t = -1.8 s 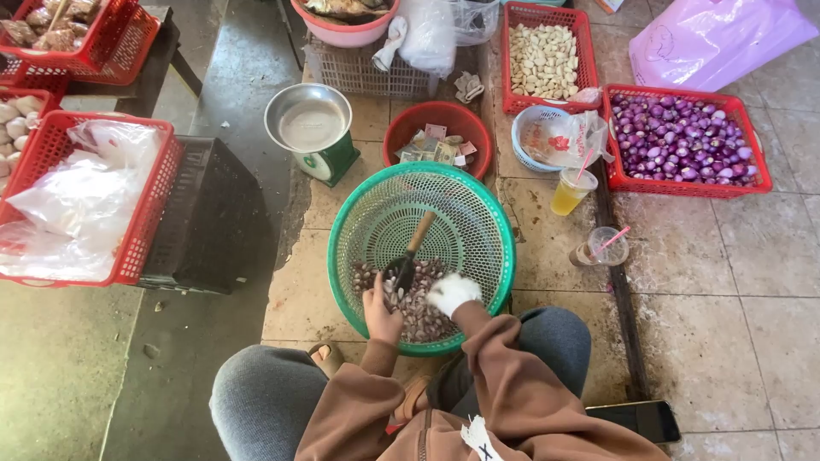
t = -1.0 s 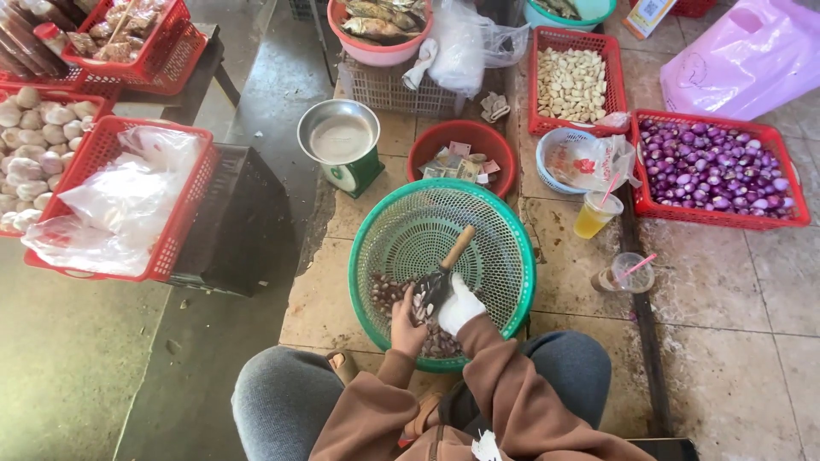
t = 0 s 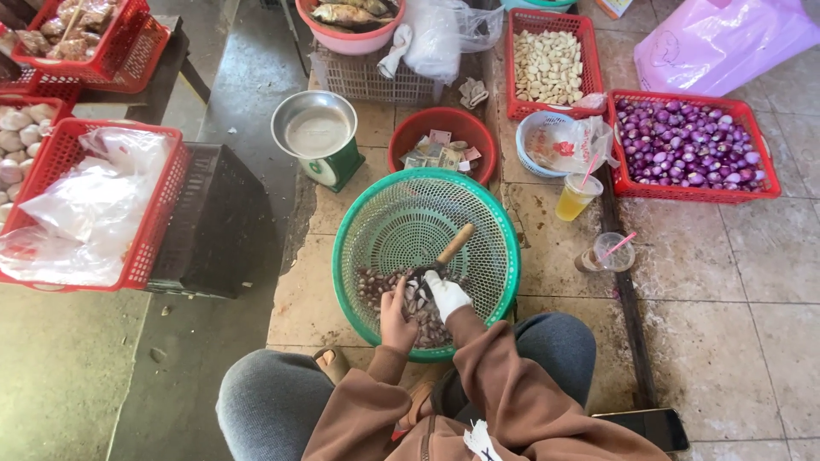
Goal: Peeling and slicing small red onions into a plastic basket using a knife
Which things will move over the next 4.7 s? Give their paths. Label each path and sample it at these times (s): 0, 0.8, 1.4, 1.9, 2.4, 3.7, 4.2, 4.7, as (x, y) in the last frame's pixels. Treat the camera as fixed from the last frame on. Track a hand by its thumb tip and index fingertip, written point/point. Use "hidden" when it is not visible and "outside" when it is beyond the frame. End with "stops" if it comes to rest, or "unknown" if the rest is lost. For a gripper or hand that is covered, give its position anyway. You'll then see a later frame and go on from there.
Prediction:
knife with wooden handle and dark blade: (439, 262) (402, 252) (402, 251) (425, 248) (439, 262) (439, 257) (446, 263) (412, 255)
left hand: (405, 317)/(400, 273) (392, 313)/(370, 275) (396, 312)/(373, 274) (412, 307)/(396, 269) (411, 316)/(404, 274) (411, 313)/(405, 268) (412, 317)/(408, 272) (401, 316)/(382, 276)
right hand: (423, 272)/(426, 293) (418, 255)/(434, 251) (421, 253)/(422, 240) (415, 271)/(418, 264) (426, 270)/(421, 278) (429, 293)/(429, 279) (426, 275)/(438, 291) (466, 277)/(472, 273)

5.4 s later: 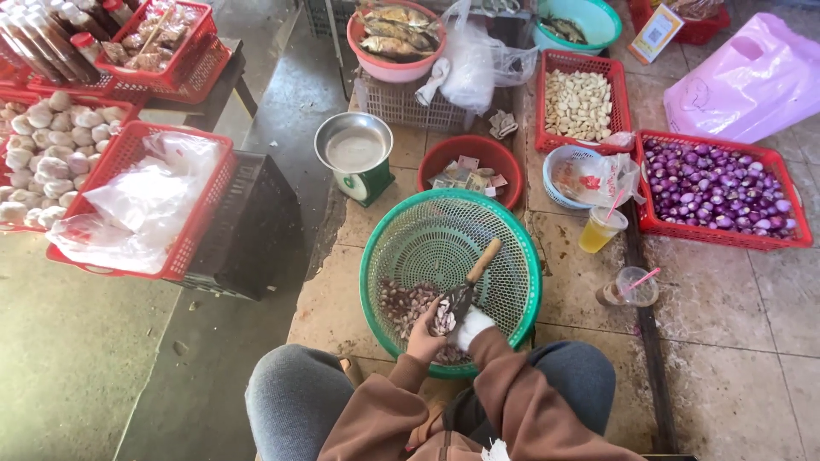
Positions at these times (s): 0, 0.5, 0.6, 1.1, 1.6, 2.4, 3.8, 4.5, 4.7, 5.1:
knife with wooden handle and dark blade: (470, 282) (463, 279) (468, 281) (434, 274) (435, 272) (466, 278) (434, 274) (451, 277) (451, 277) (461, 280)
left hand: (445, 337)/(438, 293) (440, 328)/(430, 288) (441, 330)/(432, 288) (416, 330)/(405, 288) (422, 322)/(407, 289) (436, 330)/(433, 292) (412, 331)/(401, 289) (429, 333)/(416, 292) (429, 332)/(419, 291) (429, 332)/(425, 286)
right hand: (446, 305)/(444, 309) (454, 319)/(453, 298) (459, 292)/(449, 297) (454, 298)/(462, 290) (467, 284)/(465, 283) (459, 290)/(450, 304) (446, 311)/(457, 314) (446, 283)/(433, 281) (454, 286)/(440, 295) (446, 290)/(447, 300)

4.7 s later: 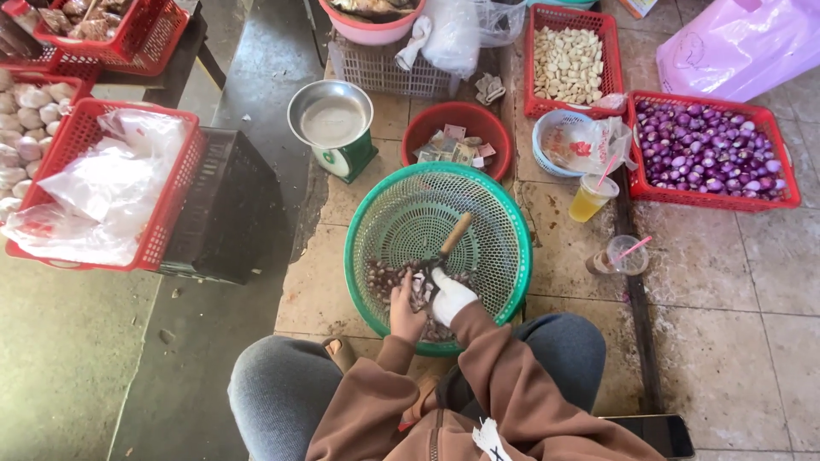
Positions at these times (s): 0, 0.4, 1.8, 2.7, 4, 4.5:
knife with wooden handle and dark blade: (441, 255) (451, 257) (420, 254) (444, 255) (452, 260) (397, 243)
left hand: (420, 312)/(409, 270) (420, 313)/(414, 266) (405, 314)/(389, 273) (417, 311)/(406, 267) (421, 314)/(414, 267) (394, 305)/(367, 269)
right hand: (445, 263)/(430, 272) (437, 268)/(438, 278) (458, 269)/(462, 263) (428, 260)/(430, 272) (433, 266)/(440, 280) (427, 269)/(431, 257)

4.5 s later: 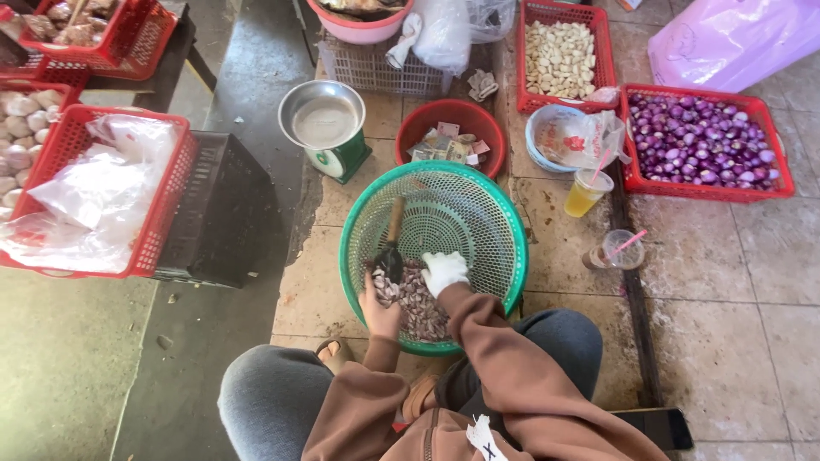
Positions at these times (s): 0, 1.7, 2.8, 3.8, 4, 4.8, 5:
knife with wooden handle and dark blade: (392, 243) (451, 266) (424, 252) (445, 260) (449, 260) (391, 245) (389, 245)
left hand: (390, 305)/(363, 270) (412, 313)/(411, 267) (407, 311)/(392, 270) (412, 312)/(407, 267) (415, 313)/(410, 268) (387, 306)/(359, 268) (385, 308)/(360, 269)
right hand: (423, 269)/(427, 256) (425, 266)/(431, 285) (429, 263)/(426, 260) (427, 259)/(430, 276) (424, 266)/(432, 277) (411, 260)/(407, 250) (418, 255)/(415, 253)

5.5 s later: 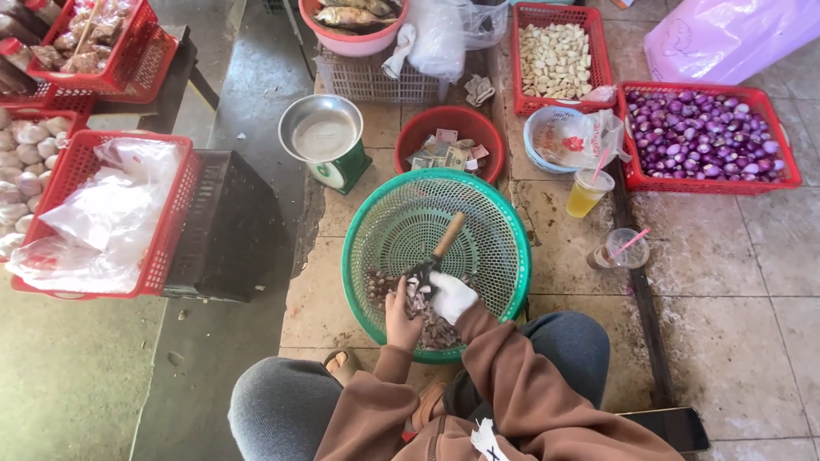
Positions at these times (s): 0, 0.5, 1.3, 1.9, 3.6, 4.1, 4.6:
knife with wooden handle and dark blade: (434, 259) (446, 264) (463, 270) (400, 248) (399, 256) (445, 262) (441, 262)
left hand: (413, 318)/(400, 273) (418, 318)/(407, 273) (426, 320)/(425, 275) (394, 311)/(367, 272) (397, 314)/(371, 277) (417, 320)/(408, 275) (415, 320)/(406, 275)
right hand: (426, 280)/(421, 275) (433, 269)/(433, 288) (447, 271)/(451, 282) (411, 317)/(415, 298) (442, 285)/(443, 283) (431, 257)/(437, 279) (424, 269)/(428, 285)

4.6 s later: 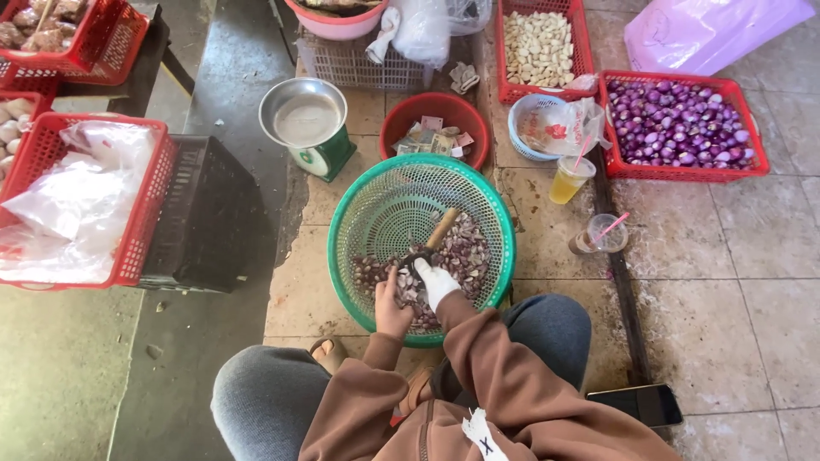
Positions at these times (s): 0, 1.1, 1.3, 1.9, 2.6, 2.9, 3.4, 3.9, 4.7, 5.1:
knife with wooden handle and dark blade: (428, 250) (412, 246) (414, 247) (404, 247) (409, 247) (418, 247) (423, 247) (426, 249) (416, 248) (424, 245)
left hand: (402, 308)/(393, 263) (392, 305)/(377, 262) (395, 306)/(380, 263) (397, 307)/(374, 269) (402, 306)/(382, 267) (403, 304)/(387, 267) (402, 305)/(389, 263) (404, 307)/(391, 264) (403, 310)/(386, 270) (411, 306)/(397, 268)
right hand: (411, 256)/(415, 273) (461, 251)/(466, 249) (463, 249)/(468, 246) (427, 267)/(431, 259) (416, 255)/(417, 249) (427, 260)/(416, 261) (405, 255)/(407, 280) (413, 255)/(414, 266) (433, 249)/(434, 244) (425, 255)/(424, 252)

